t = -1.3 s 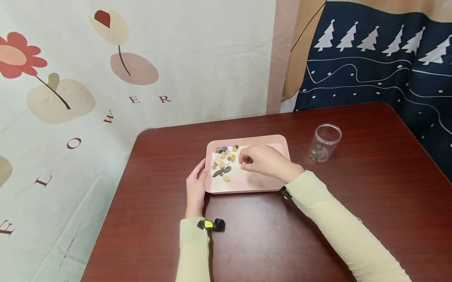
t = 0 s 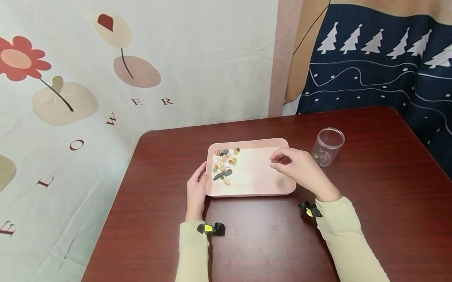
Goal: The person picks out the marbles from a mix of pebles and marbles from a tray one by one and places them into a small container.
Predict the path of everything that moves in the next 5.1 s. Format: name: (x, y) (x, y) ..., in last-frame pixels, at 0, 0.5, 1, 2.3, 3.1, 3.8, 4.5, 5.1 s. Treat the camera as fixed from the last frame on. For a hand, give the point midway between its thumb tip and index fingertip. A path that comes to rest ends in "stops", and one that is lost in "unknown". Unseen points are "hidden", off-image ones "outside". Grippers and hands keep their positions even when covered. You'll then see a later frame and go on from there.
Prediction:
dark green glass marble: (272, 161) (281, 157) (290, 152) (307, 142) (322, 136) (336, 134) (342, 135) (338, 135)
right hand: (265, 162) (275, 158) (283, 153) (301, 143) (318, 135) (331, 133) (337, 132) (334, 134)

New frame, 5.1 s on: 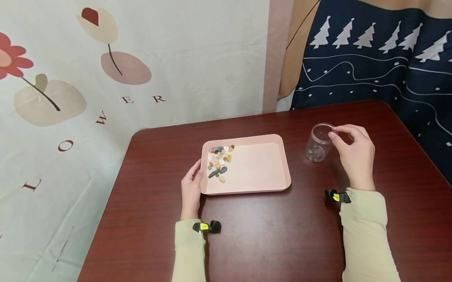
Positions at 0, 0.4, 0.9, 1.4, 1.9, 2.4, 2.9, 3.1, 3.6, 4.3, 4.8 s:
right hand: (328, 129) (327, 130) (326, 130) (326, 130) (326, 130) (325, 131) (327, 129) (329, 128) (333, 124) (316, 128) (299, 132)

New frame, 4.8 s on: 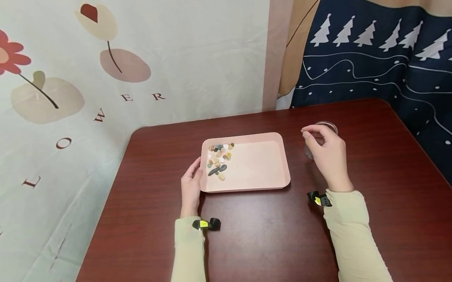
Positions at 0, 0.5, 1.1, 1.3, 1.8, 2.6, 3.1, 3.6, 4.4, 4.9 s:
right hand: (299, 131) (284, 134) (266, 135) (257, 136) (240, 144) (227, 151) (224, 155) (222, 157) stops

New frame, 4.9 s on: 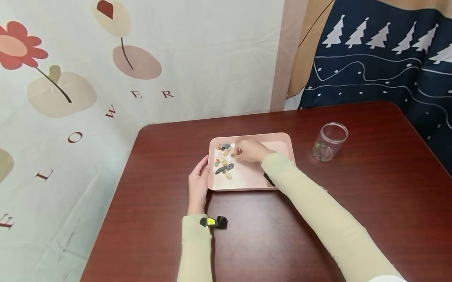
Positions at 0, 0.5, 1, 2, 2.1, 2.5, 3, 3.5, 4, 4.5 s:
yellow glass marble: (238, 153) (240, 151) (242, 149) (252, 144) (252, 146) (258, 151) (264, 156) (276, 153) (277, 153) (283, 152)
right hand: (230, 158) (234, 157) (236, 152) (243, 145) (244, 147) (249, 152) (255, 158) (267, 155) (269, 155) (274, 153)

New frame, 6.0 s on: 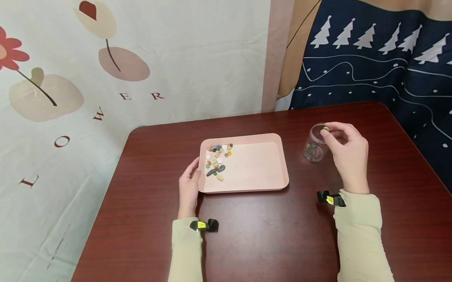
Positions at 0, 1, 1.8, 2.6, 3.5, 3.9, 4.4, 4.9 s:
yellow glass marble: (326, 128) (337, 131) (333, 132) hidden hidden hidden hidden hidden
right hand: (319, 127) (331, 130) (327, 132) (328, 132) (335, 129) (335, 127) (326, 128) (310, 130)

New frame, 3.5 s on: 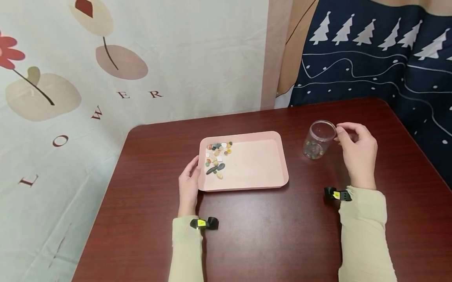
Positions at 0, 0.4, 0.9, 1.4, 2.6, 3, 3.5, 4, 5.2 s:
right hand: (334, 126) (335, 124) (325, 125) (309, 128) (274, 139) (265, 142) (256, 141) (245, 144) (223, 149)

